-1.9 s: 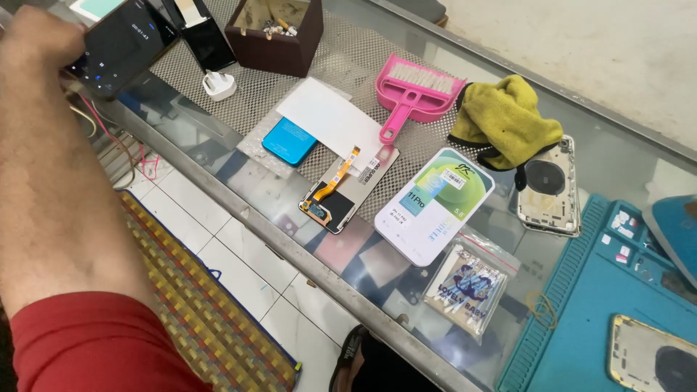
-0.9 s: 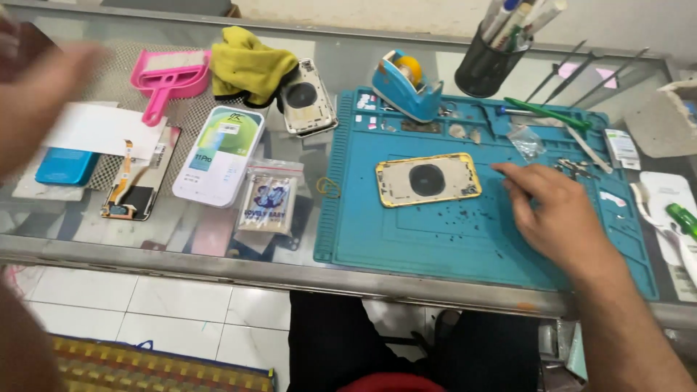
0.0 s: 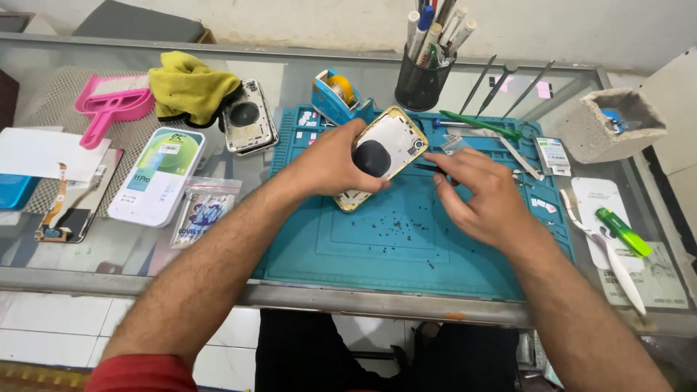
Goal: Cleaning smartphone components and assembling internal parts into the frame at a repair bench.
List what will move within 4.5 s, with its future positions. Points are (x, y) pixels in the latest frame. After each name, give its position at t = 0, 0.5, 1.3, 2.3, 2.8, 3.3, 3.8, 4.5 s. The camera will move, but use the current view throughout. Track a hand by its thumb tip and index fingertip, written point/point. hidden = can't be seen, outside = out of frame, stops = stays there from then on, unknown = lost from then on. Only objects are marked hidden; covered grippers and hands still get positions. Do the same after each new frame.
yellow phone housing: (376, 158) (382, 146) (390, 145) (388, 144) (384, 145) (381, 145) (379, 145) (377, 138)
black spudger: (433, 169) (407, 192) (402, 189) (390, 191) (392, 193) (391, 193) (389, 195) (391, 187)
left hand: (385, 189)/(370, 138) (382, 157)/(378, 125) (381, 156)/(388, 117) (389, 150)/(389, 119) (389, 140)/(393, 133) (385, 129)/(395, 144) (368, 119)/(395, 154) (351, 122)/(395, 152)
right hand: (433, 174)/(422, 157) (403, 195)/(398, 194) (406, 188)/(392, 190) (404, 187)/(395, 185) (413, 191)/(399, 192) (406, 194)/(400, 192) (402, 194)/(397, 190) (403, 187)/(400, 184)

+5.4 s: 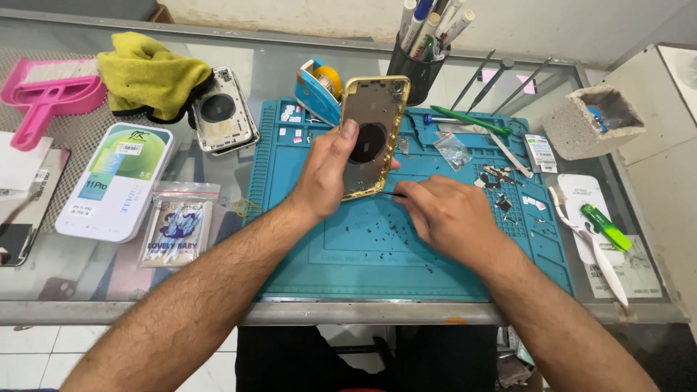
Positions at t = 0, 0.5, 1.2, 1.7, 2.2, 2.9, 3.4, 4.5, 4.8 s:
yellow phone housing: (371, 137) (374, 138) (367, 137) (369, 139) (364, 147) (365, 144) (376, 153) (369, 151) (369, 153)
black spudger: (392, 194) (382, 227) (417, 204) hidden hidden (421, 218) hidden (415, 194) (397, 201)
left hand: (356, 125)/(400, 169) (359, 127)/(394, 175) (350, 117)/(398, 164) (344, 116)/(396, 121) (336, 108)/(391, 119) (332, 96)/(396, 113) (348, 109)/(405, 125) (341, 103)/(403, 126) (341, 104)/(404, 125)
right hand: (402, 196)/(395, 190) (388, 225)/(377, 222) (399, 197)/(391, 194) (393, 214)/(388, 213) (397, 211)/(389, 209) (402, 213)/(391, 209) (417, 208)/(398, 199) (418, 207)/(412, 191) (416, 204)/(403, 198)

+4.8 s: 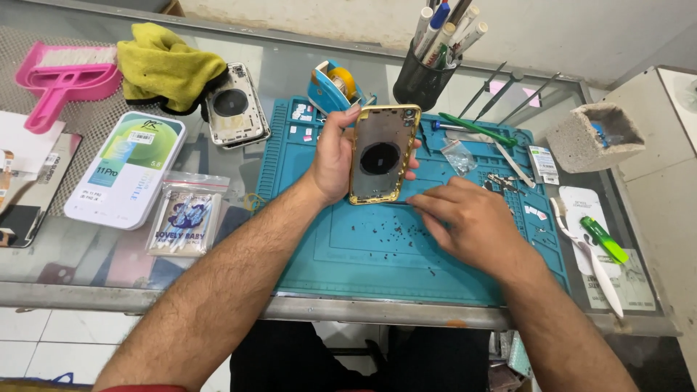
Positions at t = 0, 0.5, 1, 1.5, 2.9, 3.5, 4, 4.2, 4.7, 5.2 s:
black spudger: (405, 204) (425, 200) (427, 197) (423, 199) (411, 203) (406, 209) (415, 209) (412, 207) (407, 208) (403, 206)
right hand: (423, 207)/(411, 201) (434, 206)/(422, 204) (439, 198)/(422, 204) (432, 206)/(412, 208) (414, 208)/(394, 207) (411, 214)/(389, 210) (414, 216)/(393, 210) (412, 216)/(389, 209) (407, 214)/(384, 208) (400, 212)/(379, 207)

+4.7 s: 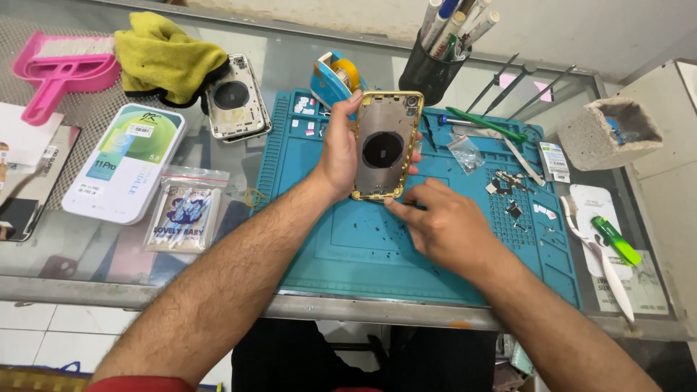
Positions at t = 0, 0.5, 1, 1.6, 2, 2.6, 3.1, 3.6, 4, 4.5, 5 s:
black spudger: (412, 205) (408, 202) (378, 202) (394, 209) (390, 206) (387, 203) (395, 204) (404, 206) (407, 210) (429, 218) (446, 210)
left hand: (371, 96)/(423, 116) (368, 96)/(421, 114) (361, 96)/(416, 116) (346, 88)/(417, 111) (343, 92)/(414, 102) (343, 94)/(414, 101) (343, 97)/(414, 101) (340, 100)/(413, 103) (340, 101)/(413, 101) (338, 100)/(412, 103) (340, 94)/(409, 100)
right hand: (411, 211)/(388, 204) (404, 209)/(382, 203) (403, 208)/(385, 204) (396, 211)/(388, 203) (400, 210)/(393, 203) (398, 206)/(395, 201) (396, 210)/(395, 198) (395, 210)/(391, 200) (396, 211)/(391, 199) (398, 204)/(387, 199) (408, 210)/(399, 206)

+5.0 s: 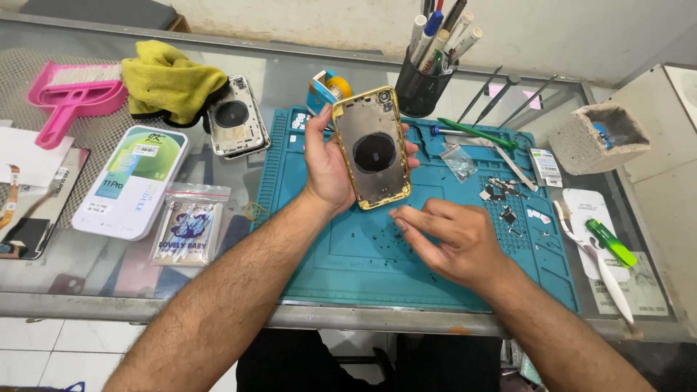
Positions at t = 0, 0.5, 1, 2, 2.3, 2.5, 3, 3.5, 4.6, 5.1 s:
yellow phone housing: (371, 148) (370, 147) (366, 150) (378, 155) (373, 156) (367, 156) (362, 146) (358, 146) (394, 195) (383, 169)
black spudger: (437, 218) (454, 212) (470, 206) (509, 293) stops
white toothbrush: (598, 261) (598, 261) (598, 261) (585, 256) (550, 249) (448, 251) (433, 251) (429, 249) (489, 264) (501, 244)
left hand: (332, 111)/(398, 114) (332, 110)/(395, 117) (332, 108)/(396, 118) (335, 113)/(415, 128) (327, 113)/(413, 136) (315, 111)/(406, 132) (302, 108)/(402, 121) (297, 112)/(400, 120) (339, 182)/(436, 180) (338, 118)/(415, 145)
right hand: (401, 219)/(392, 215) (410, 220)/(402, 215) (439, 192)/(433, 176) (585, 259)/(599, 260) (543, 269)/(537, 249) (452, 276)/(447, 243) (439, 280)/(433, 243) (437, 281)/(428, 245) (463, 272)/(457, 268) (417, 233)/(428, 209)

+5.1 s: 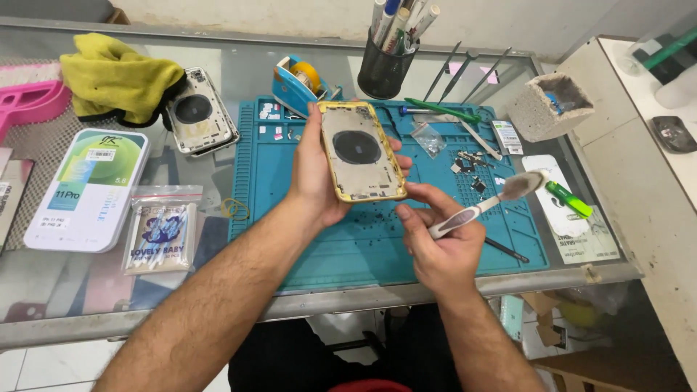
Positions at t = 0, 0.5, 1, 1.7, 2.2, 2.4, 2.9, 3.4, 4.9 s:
yellow phone housing: (360, 150) (365, 155) (358, 152) (357, 152) (339, 139) (339, 130) (331, 123) (328, 125) (347, 154)
white toothbrush: (481, 207) (492, 199) (482, 206) (475, 206) (442, 214) (405, 218) (409, 215) (438, 198) (551, 207)
left hand: (310, 103)/(389, 124) (332, 109)/(369, 125) (318, 100)/(368, 117) (317, 101)/(364, 121) (296, 86)/(338, 83) (309, 82)/(342, 75) (294, 87)/(355, 83) (276, 87)/(356, 93) (331, 117)/(370, 136)
right hand: (400, 209)/(408, 185) (408, 193)/(412, 178) (412, 201)/(409, 180) (411, 196)/(410, 182) (394, 221)/(401, 203) (405, 232)/(409, 200) (408, 236)/(406, 213) (431, 219)/(429, 203) (558, 216)/(564, 209)

